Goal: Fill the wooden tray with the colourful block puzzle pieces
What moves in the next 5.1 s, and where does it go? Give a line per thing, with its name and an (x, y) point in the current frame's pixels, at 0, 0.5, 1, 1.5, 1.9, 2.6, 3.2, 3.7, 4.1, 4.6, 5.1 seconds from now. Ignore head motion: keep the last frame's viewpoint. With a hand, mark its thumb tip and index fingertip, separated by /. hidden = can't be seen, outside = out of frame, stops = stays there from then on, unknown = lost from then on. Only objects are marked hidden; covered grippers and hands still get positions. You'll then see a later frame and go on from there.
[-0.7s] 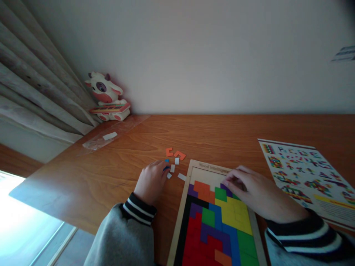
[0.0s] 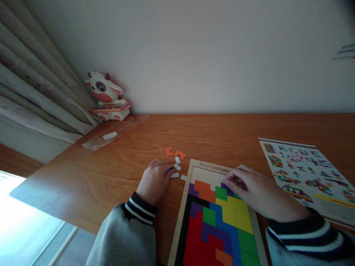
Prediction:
blue puzzle piece: (169, 169) (170, 170) (176, 169) (185, 167) (203, 178) (184, 175) (186, 175) (189, 171) (182, 179) (184, 179) (187, 171)
left hand: (173, 170)/(176, 168) (171, 170)/(176, 168) (173, 168)/(177, 168) (183, 167)/(185, 165) (198, 175)/(199, 173) (181, 181)/(194, 173) (183, 183)/(196, 175) (188, 184)/(197, 173) (187, 183)/(196, 178) (192, 186)/(198, 182) (178, 180)/(171, 150)
right hand: (226, 180)/(227, 185) (227, 180)/(227, 185) (226, 180)/(227, 185) (225, 176)/(225, 179) (210, 182)/(206, 183) (199, 174)/(197, 173) (203, 174)/(201, 174) (205, 170)/(203, 170) (198, 177)/(195, 176) (202, 173)/(200, 174) (213, 168)/(212, 166)

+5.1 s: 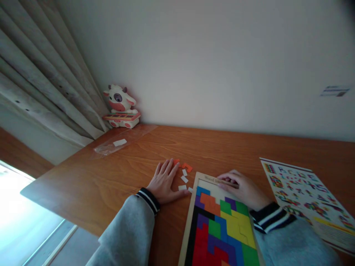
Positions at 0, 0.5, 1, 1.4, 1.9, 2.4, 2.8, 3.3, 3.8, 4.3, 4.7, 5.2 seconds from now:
orange U-shaped puzzle piece: (187, 168) (187, 169) (186, 164) (184, 162) (183, 162) (183, 161) (184, 162) (179, 160) stops
small white rectangular piece: (185, 172) (185, 172) (191, 168) stops
left hand: (187, 193)/(180, 162) (189, 171)/(192, 163) (194, 172)/(193, 159) (188, 166)/(189, 158) (179, 167)/(180, 160) (184, 160)/(181, 155) (188, 162)/(183, 162) (183, 160)/(183, 158) (180, 159)/(180, 158) (180, 159)/(179, 157) (182, 160)/(179, 158) (184, 161)/(180, 159)
right hand: (219, 183)/(218, 181) (227, 180)/(224, 177) (222, 178)/(221, 175) (217, 174)/(217, 172) stops

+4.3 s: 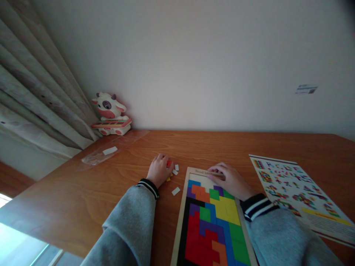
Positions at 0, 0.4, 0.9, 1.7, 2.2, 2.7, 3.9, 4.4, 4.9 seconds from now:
orange U-shaped puzzle piece: (169, 164) (171, 165) (171, 165) (202, 173) (206, 176) (207, 179) (225, 183) (223, 182) (222, 182)
orange U-shaped puzzle piece: hidden hidden hidden hidden hidden hidden (183, 162) (193, 166) (194, 167)
left hand: (172, 163)/(171, 161) (174, 165)/(171, 162) (175, 165)/(172, 163) (205, 175)/(207, 169) (209, 180)/(211, 173) (209, 182)/(210, 176) (177, 157)/(185, 158) (191, 160)/(194, 166) (192, 161)/(196, 166)
right hand: (209, 176)/(209, 173) (209, 176)/(209, 174) (209, 175)/(209, 173) (208, 174)/(203, 173) (212, 174)/(207, 172) (211, 178)/(206, 173) (228, 179)/(225, 179) (225, 180)/(225, 180) (224, 181)/(224, 181)

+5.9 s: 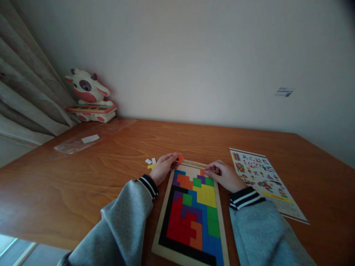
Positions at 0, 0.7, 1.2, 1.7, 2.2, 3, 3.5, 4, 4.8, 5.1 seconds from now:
orange U-shaped puzzle piece: (204, 173) (205, 172) (208, 170) (208, 170) (211, 175) hidden hidden hidden hidden hidden
orange U-shaped puzzle piece: (180, 159) (180, 159) (181, 160) (181, 159) (181, 160) (195, 168) (191, 165) stops
purple puzzle piece: (201, 179) (201, 179) (201, 179) (201, 179) (201, 179) (201, 179) (201, 179) (202, 178) (206, 173) (211, 180)
left hand: (180, 154)/(182, 158) (180, 155)/(183, 158) (181, 155)/(183, 159) (180, 155)/(182, 159) (180, 155)/(182, 160) (192, 171)/(194, 168) (190, 166)/(189, 164) (189, 167)/(188, 165) (190, 168)/(189, 168) (189, 168)/(189, 168)
right hand: (206, 171)/(207, 171) (198, 170)/(210, 175) (202, 168)/(211, 176) (209, 161)/(211, 170) (210, 167)/(213, 173) (200, 164)/(199, 169) (198, 168)/(197, 166) (201, 182)/(201, 176) (203, 176)/(206, 174) (211, 184)/(208, 177)

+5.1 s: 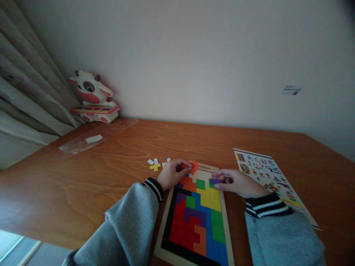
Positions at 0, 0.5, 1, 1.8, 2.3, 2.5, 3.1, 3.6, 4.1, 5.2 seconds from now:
orange U-shaped puzzle piece: hidden hidden hidden (207, 173) (205, 179) (208, 181) stops
orange U-shaped puzzle piece: (194, 167) (193, 168) (191, 167) (191, 165) (191, 167) (192, 168) (199, 170) (205, 169) stops
purple puzzle piece: (215, 181) (218, 172) (227, 166) hidden hidden hidden (222, 164) hidden hidden hidden
small green puzzle piece: (212, 184) (213, 174) (222, 167) hidden hidden hidden hidden hidden hidden hidden
left hand: (193, 169)/(192, 169) (193, 170)/(192, 169) (188, 168)/(190, 167) (190, 167)/(193, 165) (190, 169)/(194, 167) (191, 169)/(194, 165) (198, 179)/(203, 168) (194, 175)/(199, 170) (194, 176)/(199, 174) (171, 159)/(172, 153)
right hand: (215, 186)/(211, 178) (214, 176)/(214, 173) (222, 167)/(221, 167) (210, 171)/(207, 166) (208, 178)/(209, 180) (209, 169)/(208, 171) (203, 171)/(201, 170) (210, 171)/(207, 168) (207, 173)/(204, 170) (210, 167)/(208, 168)

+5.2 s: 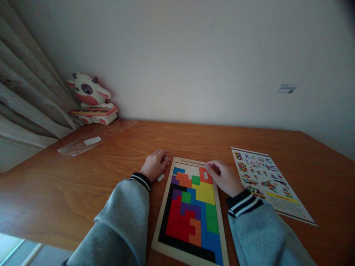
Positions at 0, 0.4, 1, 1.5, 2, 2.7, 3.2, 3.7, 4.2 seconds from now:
small white rectangular piece: hidden hidden hidden (164, 162) (176, 164) (195, 167) (206, 173) (206, 176) (206, 177)
left hand: (169, 159)/(170, 153) (169, 162)/(172, 161) (168, 162)/(163, 161) (168, 164)/(168, 158) (175, 161)/(178, 159) (188, 171)/(191, 167) (185, 175)/(188, 175) (189, 180)/(194, 177) (191, 188)/(196, 187)
right hand: (207, 166)/(206, 167) (208, 165)/(207, 165) (202, 166)/(205, 163) (204, 162)/(206, 165) (201, 165)/(201, 164) (198, 170)/(196, 167) (206, 170)/(204, 169) stops

